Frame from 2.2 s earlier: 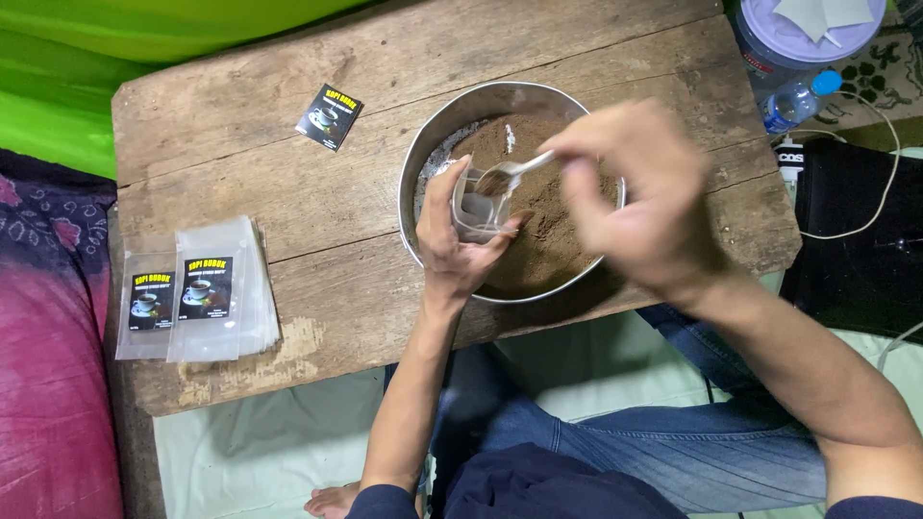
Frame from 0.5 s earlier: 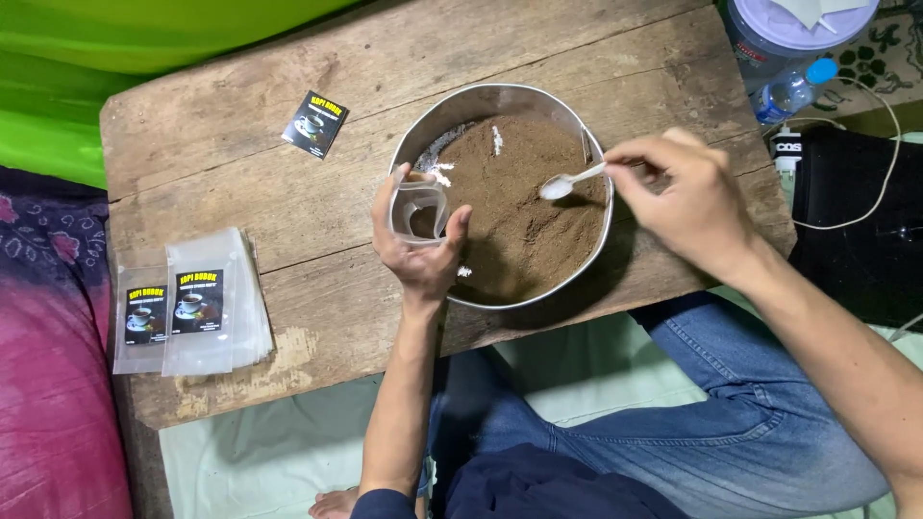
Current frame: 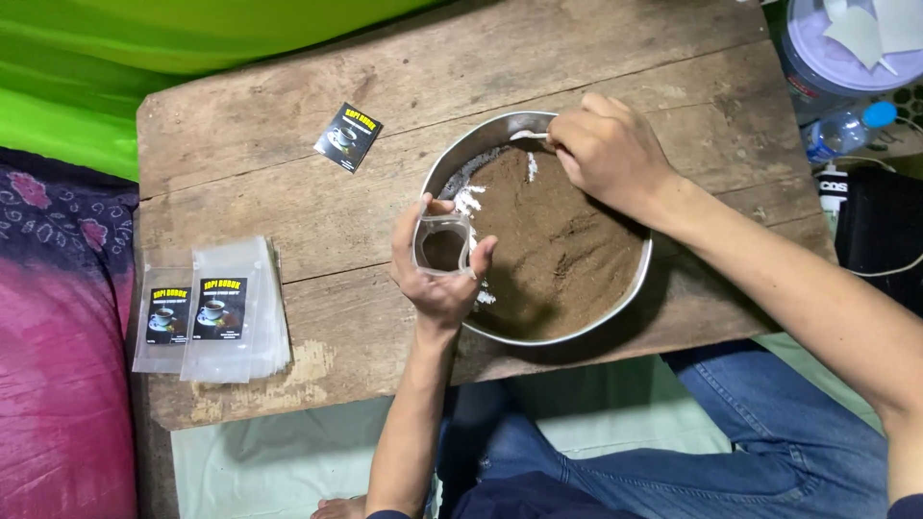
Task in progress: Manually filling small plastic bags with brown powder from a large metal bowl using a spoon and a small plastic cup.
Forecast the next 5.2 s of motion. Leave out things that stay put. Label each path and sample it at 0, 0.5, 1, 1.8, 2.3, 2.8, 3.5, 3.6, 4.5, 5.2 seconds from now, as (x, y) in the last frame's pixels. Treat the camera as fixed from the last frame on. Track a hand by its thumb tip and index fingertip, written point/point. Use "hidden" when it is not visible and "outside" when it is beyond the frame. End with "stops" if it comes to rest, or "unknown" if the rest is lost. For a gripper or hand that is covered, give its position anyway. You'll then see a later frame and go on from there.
white plastic spoon: (542, 137) (558, 147) (577, 170) (539, 140) (576, 168) (581, 191) (536, 173) (543, 188) (613, 245) (634, 224)
clear plastic pouch with brown powder: (443, 247) (445, 246) (446, 248) (447, 243) (445, 243) (449, 243) (441, 239) (439, 238) (459, 239) (498, 254)
left hand: (496, 239)/(426, 200) (498, 239)/(428, 196) (500, 241)/(432, 198) (500, 236)/(431, 194) (498, 235)/(430, 195) (501, 232)/(432, 194) (490, 228)/(422, 191) (489, 229)/(421, 192) (514, 241)/(446, 197) (541, 258)/(485, 209)
right hand: (560, 132)/(556, 139) (590, 140)/(579, 142) (608, 161)/(596, 160) (560, 135)/(553, 129) (608, 152)/(598, 139) (619, 185)/(605, 182) (554, 150)/(551, 158) (564, 159)/(565, 168) (655, 232)/(647, 223) (677, 234)/(669, 224)

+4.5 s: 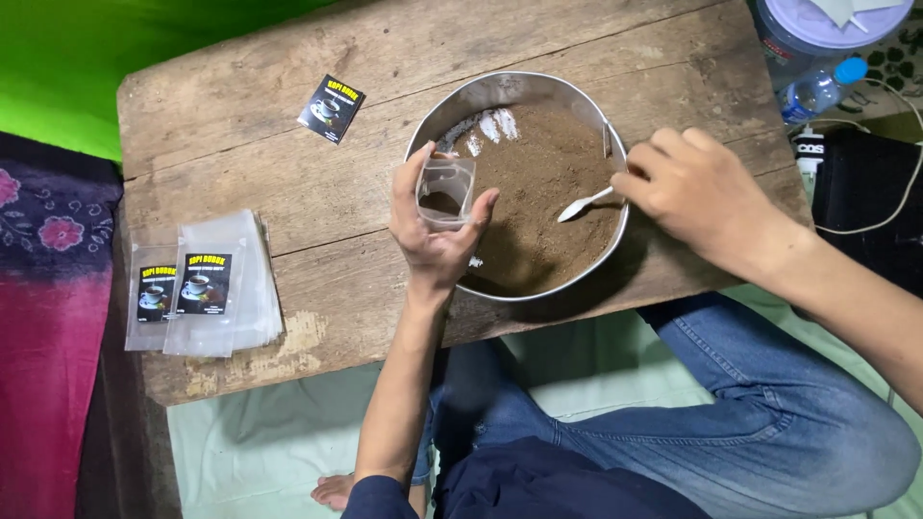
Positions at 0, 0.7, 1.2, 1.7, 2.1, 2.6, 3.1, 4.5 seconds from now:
white plastic spoon: (597, 198) (617, 174) (574, 164) (576, 152) (576, 168) (600, 160) (582, 145) (622, 164)
clear plastic pouch with brown powder: (444, 193) (484, 207) (462, 193) (488, 207) (489, 198) (477, 189) (478, 188) (415, 183)
left hand: (498, 194)/(429, 148) (527, 210)/(468, 160) (510, 191)/(445, 141) (512, 187)/(453, 134) (520, 192)/(466, 140) (517, 193)/(460, 140) (520, 193)/(461, 145) (474, 179)/(408, 136)
right hand: (638, 182)/(629, 173) (659, 181)/(650, 171) (596, 163)/(587, 155) (580, 162)/(569, 153) (590, 167)/(577, 162) (632, 153)/(625, 145) (622, 150)/(614, 129) (648, 160)/(636, 154)

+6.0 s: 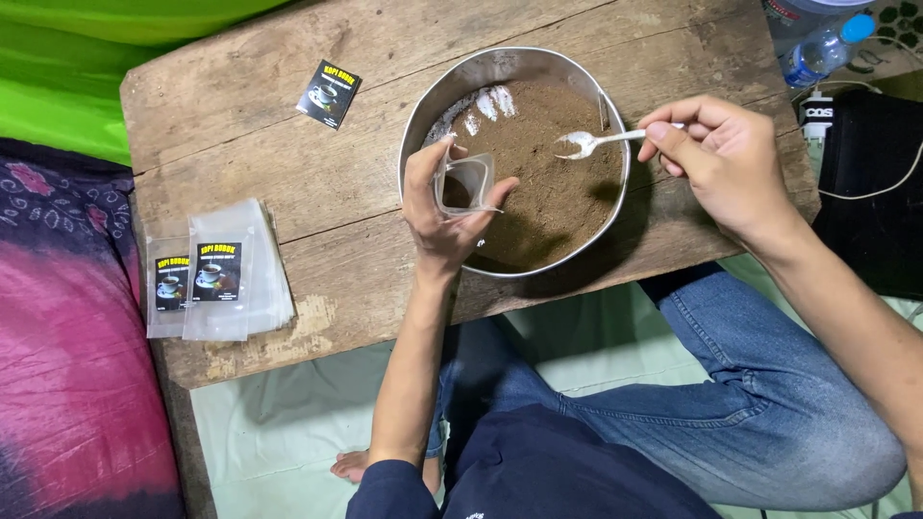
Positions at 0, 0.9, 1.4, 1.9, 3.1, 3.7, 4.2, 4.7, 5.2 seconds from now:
white plastic spoon: (614, 138) (604, 143) (618, 138) (624, 141) (633, 135) (620, 144) (609, 153) (615, 154) (616, 156)
left hand: (516, 185)/(450, 142) (528, 191)/(469, 134) (525, 190)/(466, 136) (523, 189)/(465, 135) (523, 196)/(459, 144) stops
right hand: (653, 134)/(642, 123) (636, 136)/(621, 132) (654, 131)/(638, 126) (659, 128)/(639, 129) (664, 131)/(655, 122) (652, 138)/(642, 127) (644, 146)/(630, 138) (652, 144)/(641, 136) (648, 145)/(638, 140)

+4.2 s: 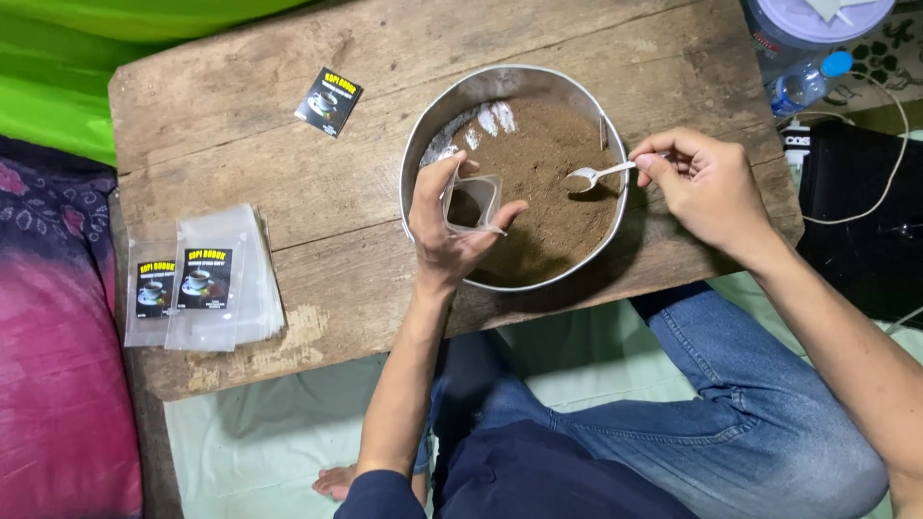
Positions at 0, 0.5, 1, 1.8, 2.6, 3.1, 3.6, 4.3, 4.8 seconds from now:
white plastic spoon: (614, 170) (620, 171) (621, 173) (628, 157) (540, 184) (610, 190) (602, 201) stops
clear plastic pouch with brown powder: (472, 205) (473, 203) (474, 204) (474, 205) (490, 200) (475, 201) (451, 184) (460, 171) (450, 168)
left hand: (521, 204)/(461, 155) (523, 204)/(462, 154) (524, 205)/(463, 156) (524, 207)/(463, 157) (534, 216)/(478, 154) (528, 211)/(468, 152) (489, 174)/(410, 109) (496, 241)/(453, 175) (487, 234)/(459, 188)
right hand: (647, 165)/(634, 156) (654, 162)/(644, 154) (650, 164)/(640, 158) (665, 151)/(650, 143) (606, 187)/(576, 177) (633, 179)/(616, 175) (489, 291)/(500, 150) (473, 233)/(465, 199) (482, 230)/(458, 163)

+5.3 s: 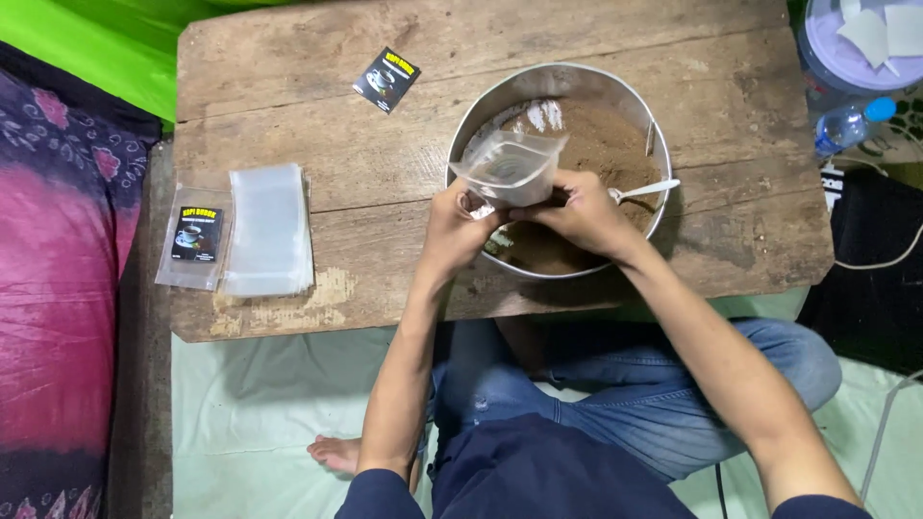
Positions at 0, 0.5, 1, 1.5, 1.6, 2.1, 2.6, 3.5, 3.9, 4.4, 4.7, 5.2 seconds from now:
clear plastic pouch with brown powder: (511, 169) (514, 156) (512, 155) (518, 154) (537, 136) (543, 147) (522, 151) (371, 243) (382, 246) (368, 212) (383, 235) (377, 229)
left hand: (519, 213)/(511, 180) (529, 222)/(517, 190) (523, 215)/(518, 188) (513, 190)/(506, 183) (507, 185)/(506, 179) (524, 189)/(518, 182) (489, 190)/(489, 184) (354, 262)/(349, 263) (354, 265)/(351, 263) (345, 253)/(336, 236) (361, 255)/(345, 234) (352, 250)/(350, 253)
right hand: (518, 218)/(517, 191) (526, 218)/(520, 185) (545, 203)/(544, 166) (544, 198)/(546, 168) (554, 182)/(560, 150) (569, 174)/(567, 155) (542, 182)/(548, 166) (403, 236)/(397, 234) (412, 240)/(409, 236) (408, 223)/(402, 220) stops

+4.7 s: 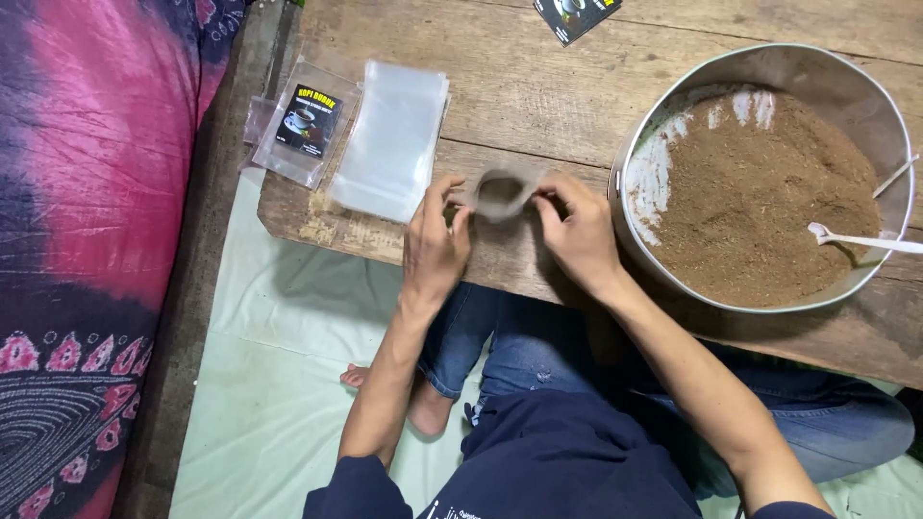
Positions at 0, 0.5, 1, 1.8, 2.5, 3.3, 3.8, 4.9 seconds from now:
clear plastic pouch with brown powder: (500, 193) (502, 186) (504, 189) (503, 201) (504, 177) (506, 175) (504, 179) (512, 185)
left hand: (467, 207)/(461, 179) (471, 202)/(468, 204) (468, 199)/(466, 201) (459, 197)/(467, 195) (469, 194)/(467, 199) (468, 195)/(470, 198) (469, 198)/(469, 203) (482, 199)/(474, 204)
right hand: (530, 196)/(529, 192) (540, 193)/(536, 188) (525, 191)/(523, 182) (546, 181)/(531, 172) (544, 176)/(536, 175) (537, 180)/(531, 178) (542, 185)/(534, 182) (541, 182)/(537, 175)

